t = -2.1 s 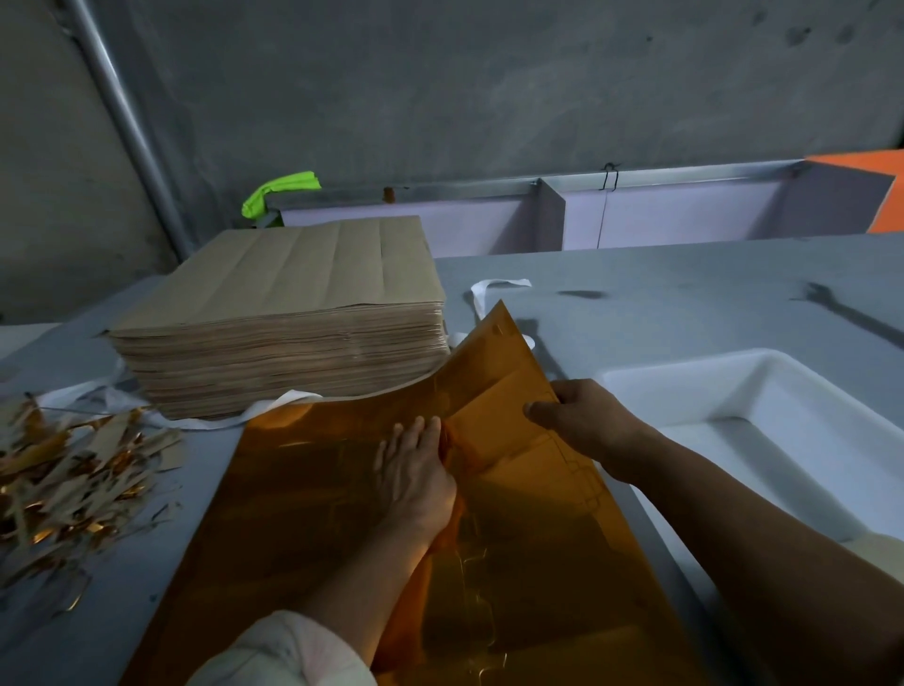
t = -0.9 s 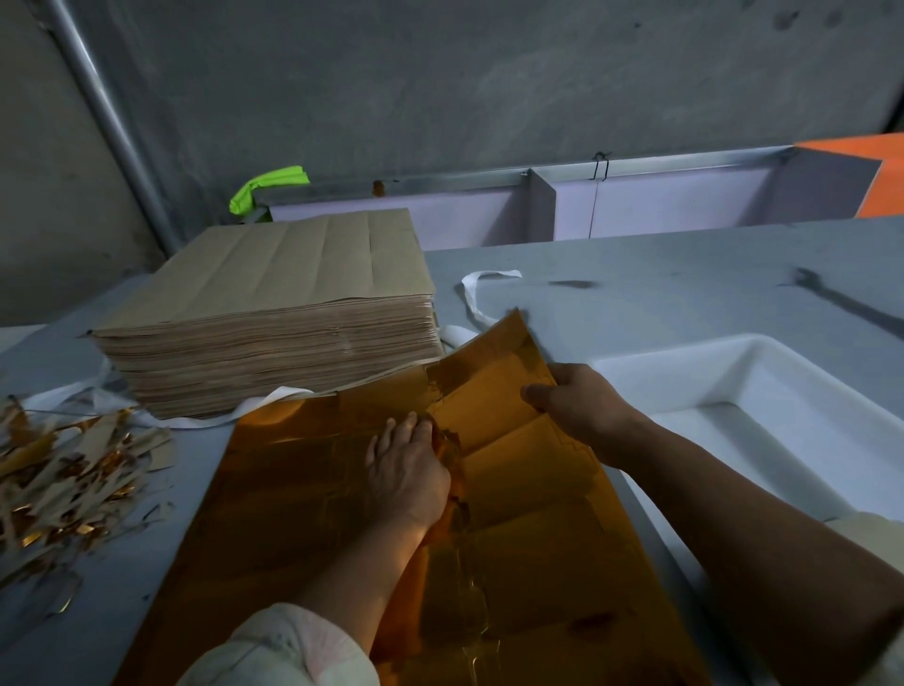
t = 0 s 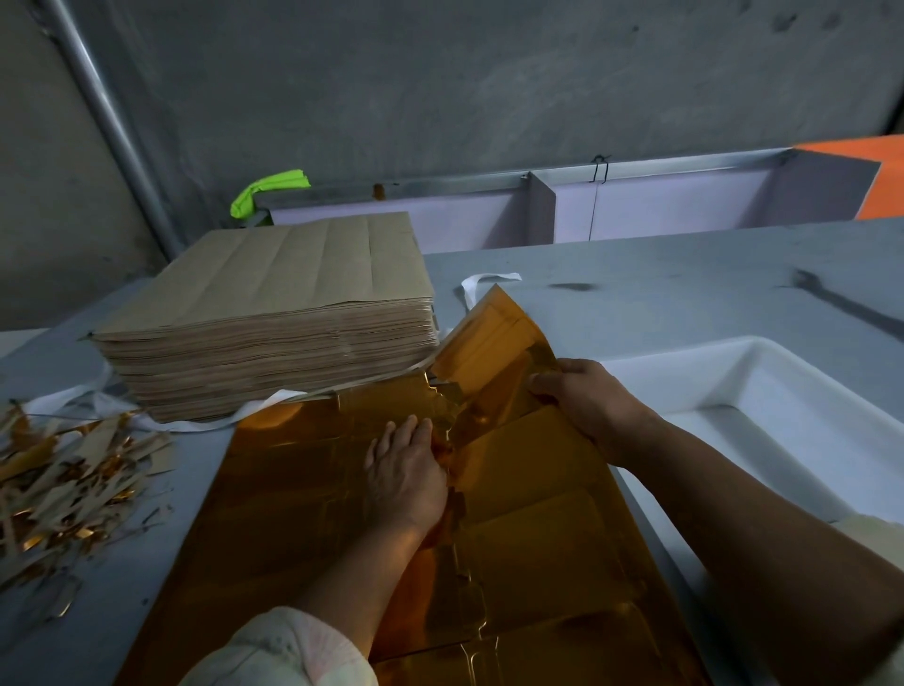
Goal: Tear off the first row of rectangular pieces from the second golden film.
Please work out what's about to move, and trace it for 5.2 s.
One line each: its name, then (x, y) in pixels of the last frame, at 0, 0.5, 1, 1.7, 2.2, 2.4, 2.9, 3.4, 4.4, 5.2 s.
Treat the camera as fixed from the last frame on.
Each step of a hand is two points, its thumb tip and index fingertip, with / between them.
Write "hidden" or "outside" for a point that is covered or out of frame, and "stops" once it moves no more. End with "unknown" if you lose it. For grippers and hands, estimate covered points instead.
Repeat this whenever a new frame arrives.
left hand: (435, 446)/(425, 407) (457, 454)/(431, 411) (460, 458)/(424, 409) (453, 457)/(426, 408) (407, 410)/(433, 450) (450, 433)/(445, 468) (459, 462)/(452, 475) (454, 463)/(448, 476) (422, 428)/(430, 435) (409, 410)/(410, 410)

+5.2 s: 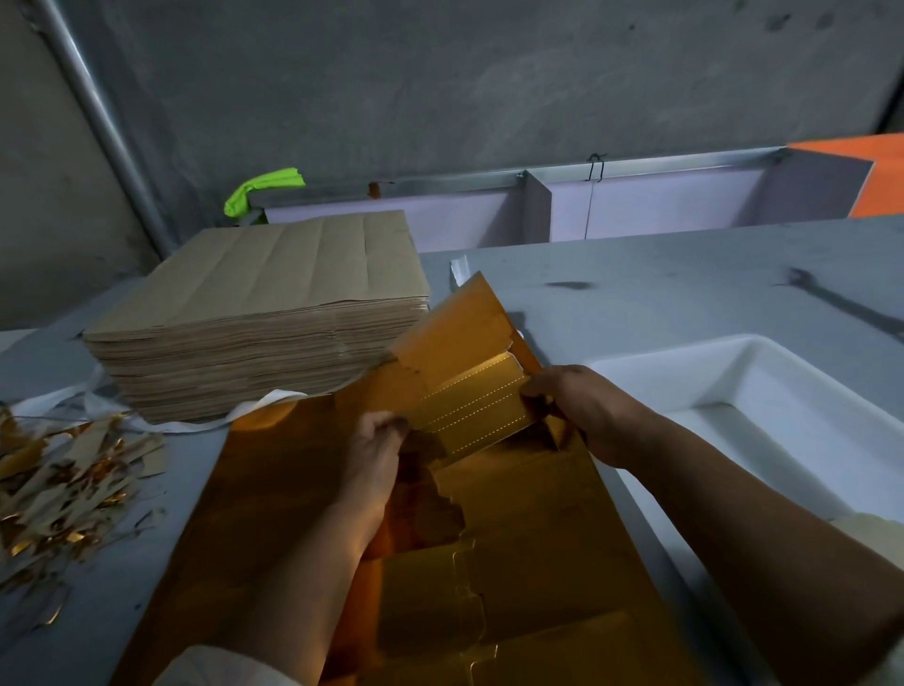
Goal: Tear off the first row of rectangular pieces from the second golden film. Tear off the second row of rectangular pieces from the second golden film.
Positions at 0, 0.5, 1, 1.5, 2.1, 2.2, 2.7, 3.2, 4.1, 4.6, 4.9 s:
large golden die-cut film sheet: (410, 540) (410, 541) (410, 542) (410, 543) (409, 544) (411, 544) (411, 544) (411, 547) (410, 563) (402, 573) (403, 571)
rectangular golden film piece: (468, 409) (474, 416) (473, 418) (471, 421) (465, 425) (463, 425) (427, 390) (349, 442) (346, 459) stops
left hand: (406, 411)/(407, 411) (435, 418)/(438, 428) (430, 424)/(436, 433) (426, 425)/(434, 435) (408, 426)/(418, 438) (407, 426)/(416, 437) (380, 402)/(385, 405) (316, 449)/(318, 450) (528, 567)/(456, 442) (529, 569)/(452, 437) (528, 570)/(452, 435)
right hand: (522, 393)/(518, 401) (516, 389)/(508, 402) (515, 375)/(515, 396) (520, 382)/(520, 399) (520, 379)/(509, 398) (523, 378)/(510, 398) (517, 380)/(511, 390) (519, 378)/(510, 396) (507, 438)/(499, 428) (527, 446)/(509, 406) (520, 434)/(507, 386)

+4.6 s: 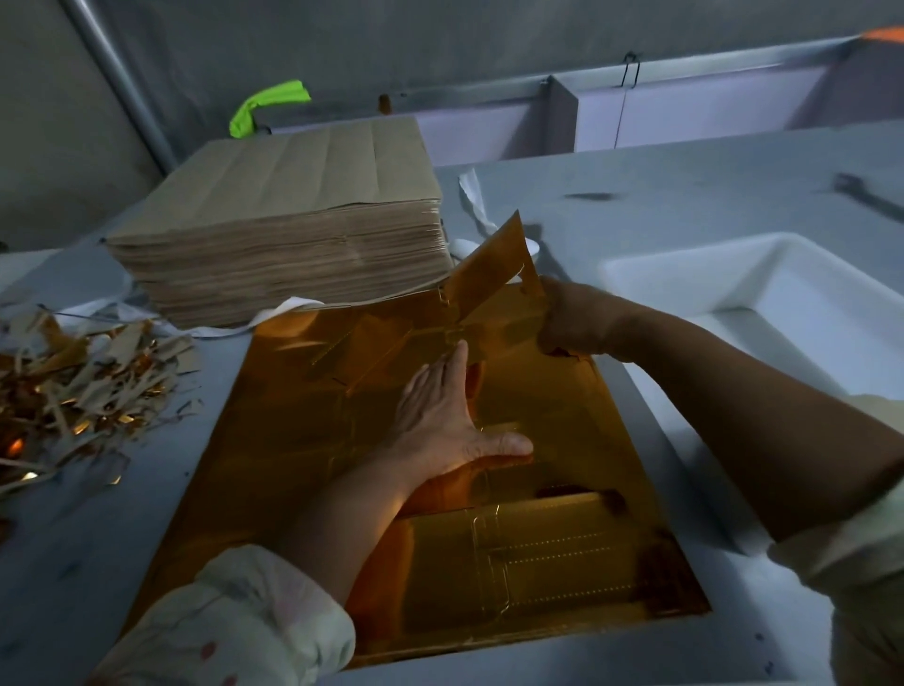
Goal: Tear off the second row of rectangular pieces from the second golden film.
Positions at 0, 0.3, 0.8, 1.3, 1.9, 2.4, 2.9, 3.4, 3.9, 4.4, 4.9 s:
rectangular golden film piece: hidden hidden hidden hidden (534, 368) (534, 368) (534, 368) (533, 361) (527, 358) (518, 364) (490, 368)
left hand: (533, 447)/(464, 336) (533, 449)/(464, 334) (534, 446)/(464, 337) (534, 445)/(481, 350) (533, 443)/(477, 352) (531, 443)/(476, 356) (499, 386)/(487, 364) (478, 390)/(483, 372) (500, 392)/(485, 370) (457, 361)/(460, 383) (435, 358)/(439, 373)
right hand: (536, 342)/(520, 305) (530, 332)/(519, 286) (531, 327)/(522, 285) (529, 328)/(522, 286) (538, 324)/(525, 288) (543, 320)/(527, 289) (544, 314)/(528, 289) (551, 307)/(532, 286) (553, 310)/(531, 287) (541, 327)/(522, 300) (527, 309)/(523, 313)

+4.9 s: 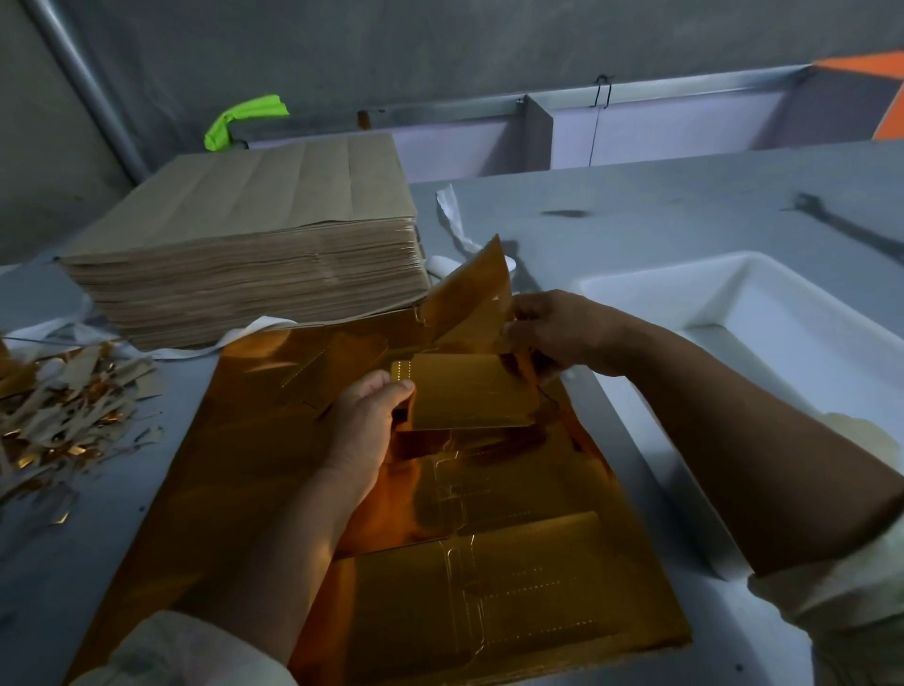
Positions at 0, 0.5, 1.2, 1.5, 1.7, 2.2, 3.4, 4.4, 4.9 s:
rectangular golden film piece: (463, 390) (457, 387) (450, 395) (449, 388) (440, 371) (366, 324) (346, 367) stops
left hand: (408, 380)/(411, 396) (405, 382)/(406, 396) (395, 381)/(407, 389) (395, 382)/(404, 392) (391, 375)/(403, 381) (325, 335)/(335, 341) (504, 431)/(509, 417) (498, 555)/(466, 399) (499, 567)/(467, 397)
right hand: (501, 329)/(497, 332) (518, 360)/(498, 335) (512, 357)/(496, 336) (516, 361)/(496, 334) (512, 360)/(498, 332) (509, 359)/(495, 334) (515, 318)/(495, 294) (534, 417)/(508, 408) (536, 412)/(509, 404)

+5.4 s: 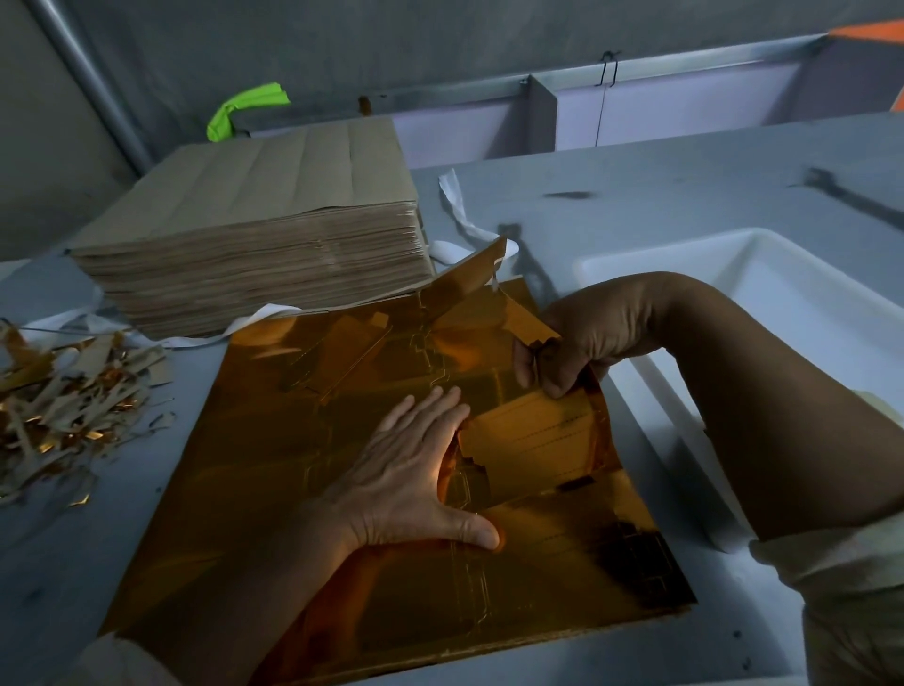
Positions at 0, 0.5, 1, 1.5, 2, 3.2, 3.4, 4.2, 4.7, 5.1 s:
rectangular golden film piece: (528, 443) (532, 437) (534, 432) (531, 427) (530, 426) (524, 434) (520, 431) (483, 408) (480, 405) (464, 415)
left hand: (500, 540)/(474, 389) (496, 538)/(471, 393) (497, 536)/(470, 394) (496, 534)/(471, 391) (494, 522)/(468, 388) (435, 404)/(453, 406) (427, 401)/(444, 408) (433, 392)/(411, 367) (427, 397)/(404, 373) (409, 397)/(418, 396)
right hand: (552, 388)/(527, 382) (552, 382)/(533, 376) (559, 374)/(540, 368) (566, 370)/(542, 362) (554, 365)/(539, 354) (540, 373)/(525, 366) (546, 370)/(531, 363) (509, 366)/(506, 360) (539, 386)/(505, 363) (544, 380)/(509, 367)

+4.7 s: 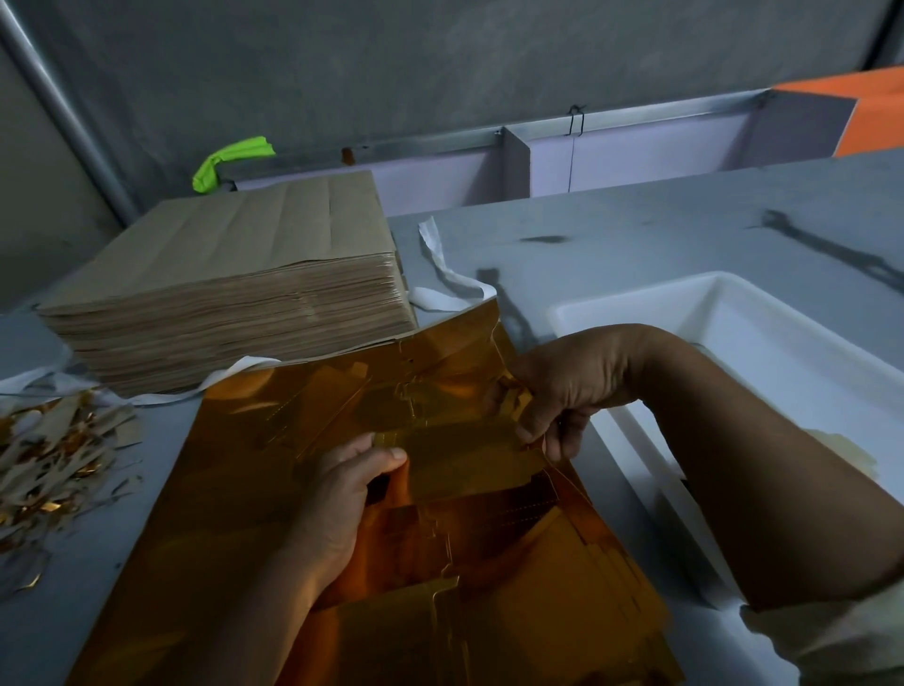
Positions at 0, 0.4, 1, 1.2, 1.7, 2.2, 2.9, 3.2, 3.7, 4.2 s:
large golden die-cut film sheet: (373, 519) (374, 522) (383, 519) (382, 521) (374, 519) (365, 504) (360, 510) (355, 518) stops
rectangular golden film piece: (460, 458) (444, 470) (334, 380) (325, 409) (337, 403) stops
left hand: (405, 453)/(383, 425) (386, 454)/(397, 450) (298, 394)/(304, 400) (288, 409)/(293, 420) (535, 525)/(539, 512) (499, 479)/(489, 494) (487, 491)/(479, 474) (431, 576)/(454, 522) (425, 573)/(458, 530) (432, 570)/(447, 547)
right hand: (519, 437)/(484, 412) (523, 430)/(489, 417) (522, 435)/(490, 421) (523, 433)/(491, 422) (507, 400)/(488, 390) (470, 358)/(498, 356) (505, 434)/(510, 444) (502, 437)/(501, 441) (486, 424)/(489, 428) (499, 411)/(489, 419)

